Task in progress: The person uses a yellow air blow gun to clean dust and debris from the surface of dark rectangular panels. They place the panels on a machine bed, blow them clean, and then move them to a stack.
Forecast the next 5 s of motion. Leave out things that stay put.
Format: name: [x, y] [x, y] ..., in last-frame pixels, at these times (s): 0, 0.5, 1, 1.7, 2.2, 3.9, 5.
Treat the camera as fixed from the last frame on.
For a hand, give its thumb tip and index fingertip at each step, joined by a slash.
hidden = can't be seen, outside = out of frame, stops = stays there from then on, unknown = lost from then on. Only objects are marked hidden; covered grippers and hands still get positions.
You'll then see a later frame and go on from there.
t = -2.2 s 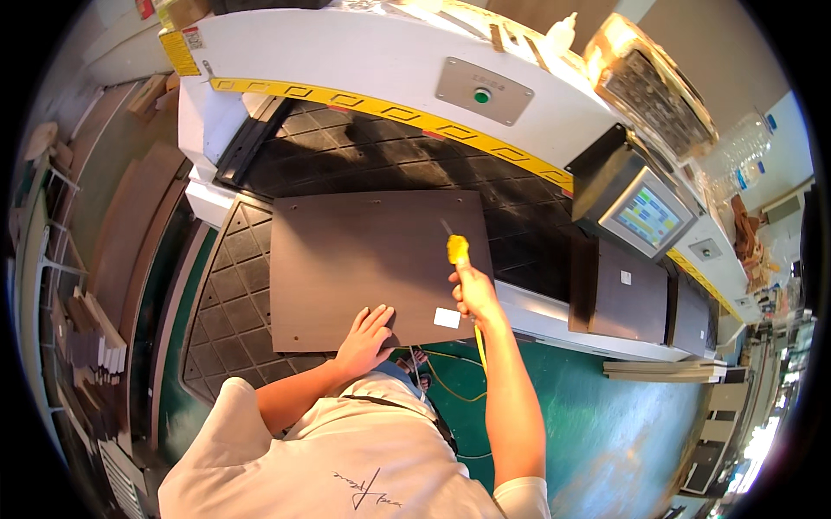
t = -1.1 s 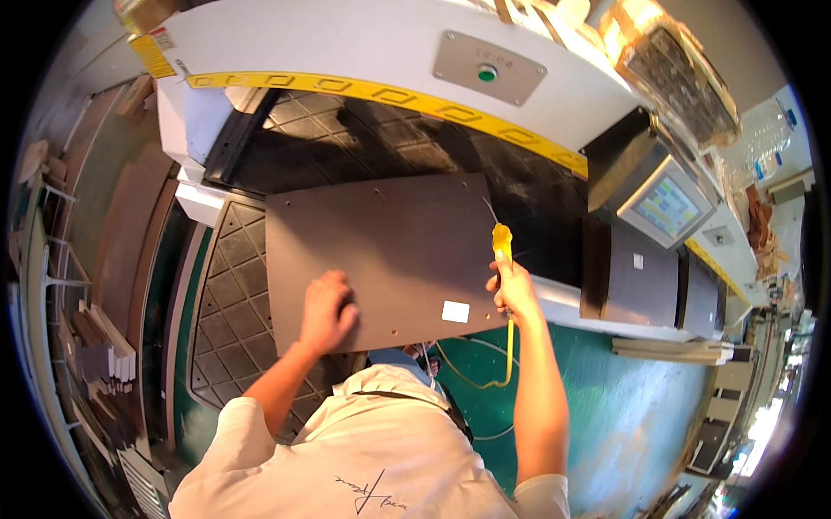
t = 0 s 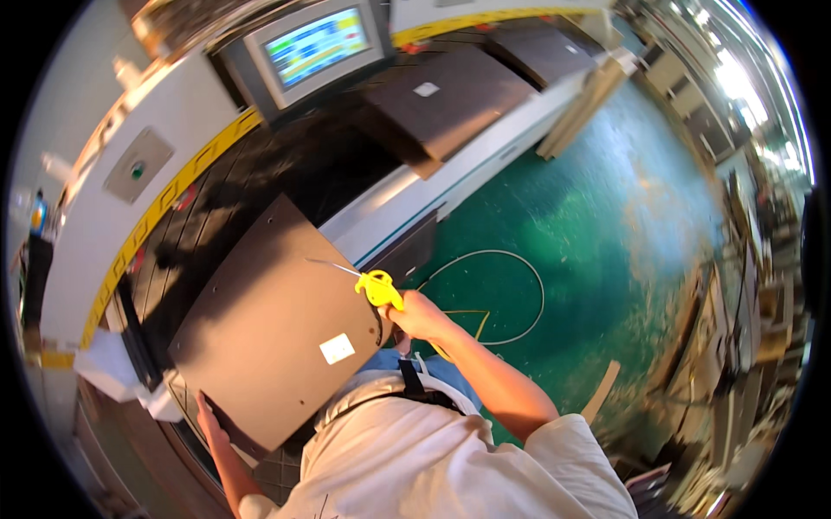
yellow air blow gun: [378, 288] [518, 366] [488, 516] [468, 496] [492, 410] [480, 487] [486, 486]
large dark brown panel: [275, 324] [422, 352] [522, 412] [517, 411] [422, 319] [410, 263] [429, 264]
left hand: [197, 389]/[211, 391] [332, 416]/[322, 374] [451, 473]/[477, 438] [470, 439]/[495, 407] [401, 348]/[376, 334] [391, 270]/[385, 265] [456, 270]/[448, 272]
right hand: [381, 309]/[387, 308] [502, 375]/[500, 368] [491, 512]/[493, 512] [460, 488]/[460, 490] [505, 417]/[491, 404] [464, 487]/[461, 491] [472, 486]/[462, 482]

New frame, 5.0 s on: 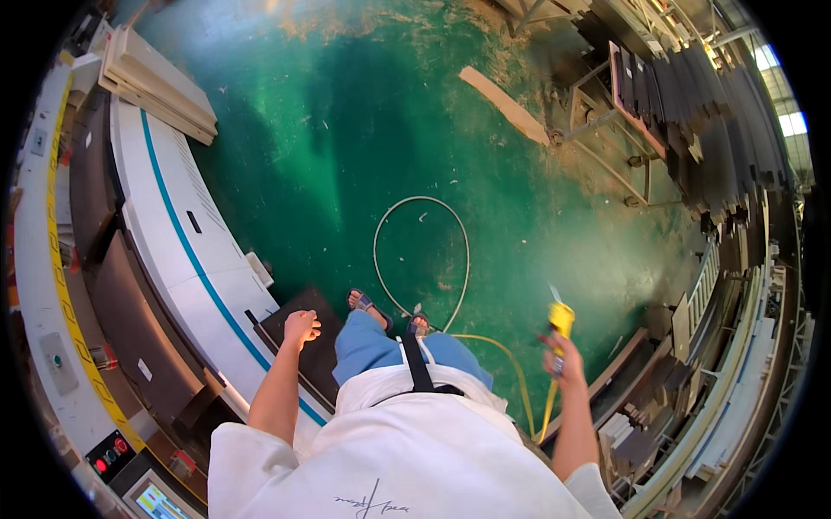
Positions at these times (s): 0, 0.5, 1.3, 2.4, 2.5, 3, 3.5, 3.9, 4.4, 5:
yellow air blow gun: [560, 319] [433, 291] [504, 373] [561, 328] [569, 334] [587, 423] [618, 425] [621, 449] [627, 462] [619, 434]
small dark brown panel: hidden hidden [633, 457] [633, 457] [633, 457] [633, 457] [633, 457] [633, 457] [627, 458] [617, 437]
left hand: [314, 313]/[317, 318] [287, 311]/[288, 315] [317, 208]/[318, 211] [486, 239]/[478, 239] [517, 243]/[510, 242] [639, 248]/[635, 248] [632, 326]/[629, 324] [647, 386]/[644, 385] [647, 444]/[650, 439] [640, 437]/[638, 428]
right hand: [553, 338]/[546, 344] [434, 310]/[441, 303] [492, 390]/[504, 385] [552, 339]/[557, 337] [562, 345]/[566, 344] [584, 421]/[581, 423] [618, 419]/[616, 419] [622, 447]/[622, 447] [628, 459]/[624, 464] [624, 431]/[622, 429]

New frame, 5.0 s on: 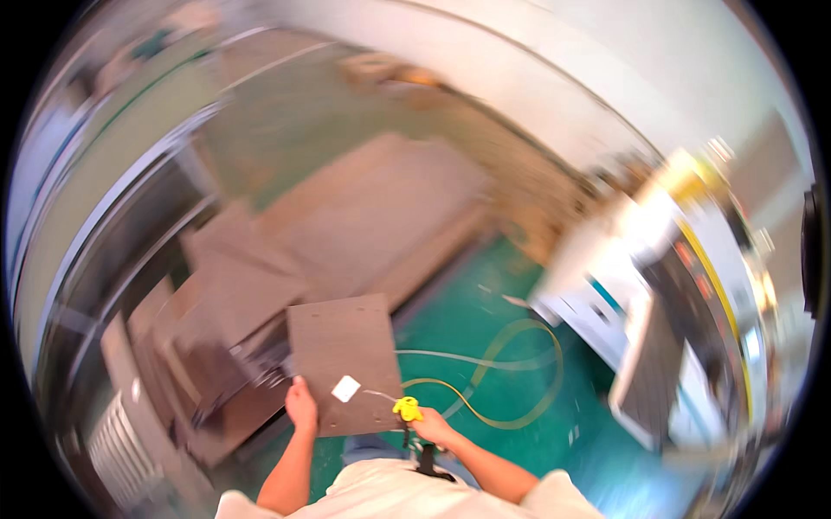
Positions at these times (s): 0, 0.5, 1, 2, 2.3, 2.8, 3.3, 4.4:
yellow air blow gun: [408, 410] [595, 498] [621, 468] [681, 397] [681, 374] [669, 386] [667, 410] [664, 418]
small dark brown panel: [344, 365] [557, 378] [608, 379] [613, 373] [619, 376] [613, 379] [627, 381] [611, 376]
left hand: [301, 375]/[309, 390] [566, 358]/[549, 362] [622, 350]/[608, 350] [640, 390]/[640, 372] [645, 396]/[645, 379] [615, 352]/[602, 354] [628, 364]/[615, 355] [620, 377]/[613, 350]
right hand: [408, 422]/[404, 419] [579, 505]/[571, 496] [624, 477]/[610, 487] [686, 401]/[679, 406] [687, 380]/[679, 385] [677, 391]/[671, 392] [676, 409]/[672, 409] [670, 424]/[666, 422]

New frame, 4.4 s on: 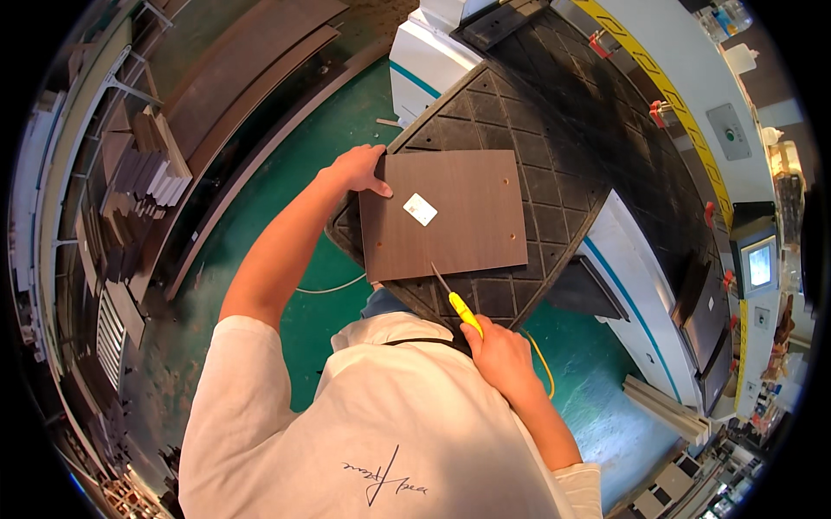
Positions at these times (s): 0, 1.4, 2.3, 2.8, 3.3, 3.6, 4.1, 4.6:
yellow air blow gun: [462, 309] [527, 378] [491, 362] [546, 346] [552, 374] [539, 402] [541, 396] [530, 365]
small dark brown panel: [441, 213] [461, 276] [458, 273] [467, 253] [467, 246] [463, 241] [470, 250] [463, 251]
left hand: [385, 196]/[381, 152] [368, 309]/[410, 284] [363, 318]/[386, 272] [378, 295]/[399, 268] [491, 313]/[500, 301] [518, 327]/[516, 315] [490, 241]/[495, 227] [390, 297]/[425, 274]
right hand: [467, 328]/[478, 325] [536, 409]/[535, 397] [516, 366]/[512, 382] [566, 353]/[556, 378] [564, 389]/[550, 408] [547, 416]/[529, 431] [546, 412]/[530, 422] [528, 387]/[511, 405]

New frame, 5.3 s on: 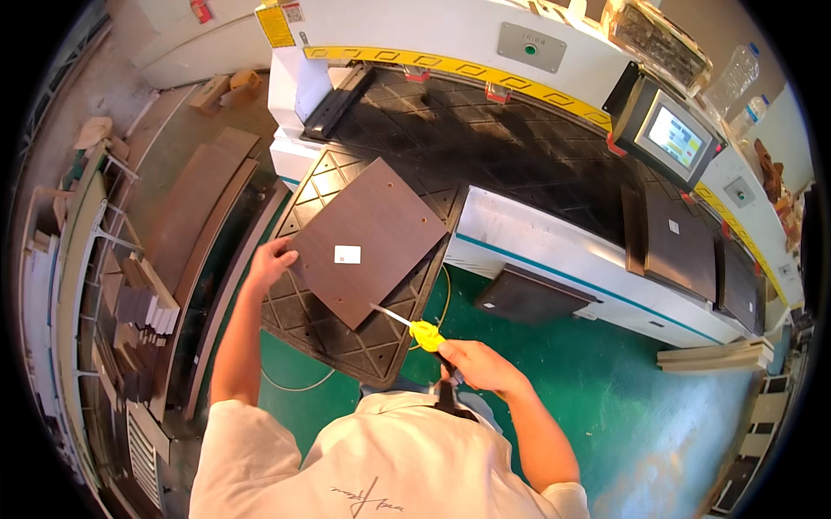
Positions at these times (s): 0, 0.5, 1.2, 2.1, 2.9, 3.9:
yellow air blow gun: [426, 336] [460, 229] [508, 172] [514, 154] [550, 92] [599, 348]
small dark brown panel: [366, 241] [381, 247] [407, 169] [414, 102] [418, 103] [428, 107]
left hand: [293, 255]/[292, 242] [377, 320]/[338, 287] [423, 254]/[374, 226] [429, 150]/[395, 130] [427, 151]/[392, 127] [455, 265]/[459, 250]
right hand: [443, 343]/[443, 366] [468, 232]/[477, 252] [514, 178]/[509, 201] [524, 169]/[504, 167] [527, 116]/[535, 108] [588, 374]/[583, 369]

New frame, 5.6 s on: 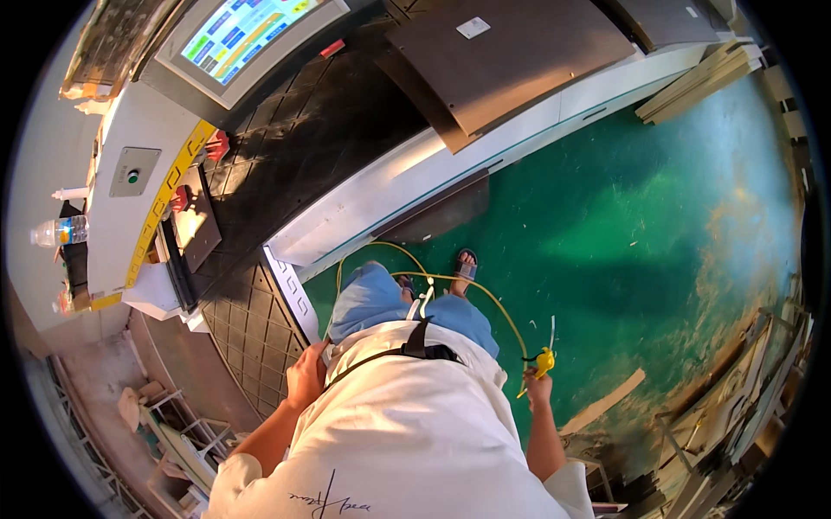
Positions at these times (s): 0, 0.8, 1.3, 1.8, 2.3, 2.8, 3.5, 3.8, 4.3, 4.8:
yellow air blow gun: [543, 362] [568, 373] [518, 395] [513, 383] [384, 281] [425, 282] [396, 286] [426, 296] [399, 168] [377, 155]
smartphone in orange case: hidden [309, 365] [281, 250] [263, 208] [235, 235] [280, 238] [326, 167] [339, 148] [302, 222] [316, 241]
left hand: [326, 360]/[325, 341] [305, 388]/[311, 376] [261, 270]/[304, 250] [250, 250]/[279, 201] [234, 279]/[252, 226] [241, 238]/[302, 222] [312, 163]/[340, 158] [328, 147]/[349, 136] [265, 205]/[327, 210] [268, 222]/[338, 230]
right hand: [524, 374]/[523, 371] [547, 386]/[548, 383] [499, 404]/[500, 401] [490, 398]/[490, 394] [405, 290]/[389, 302] [431, 308]/[424, 319] [402, 312]/[399, 315] [419, 326]/[416, 310] [393, 218]/[412, 186] [348, 206]/[362, 212]

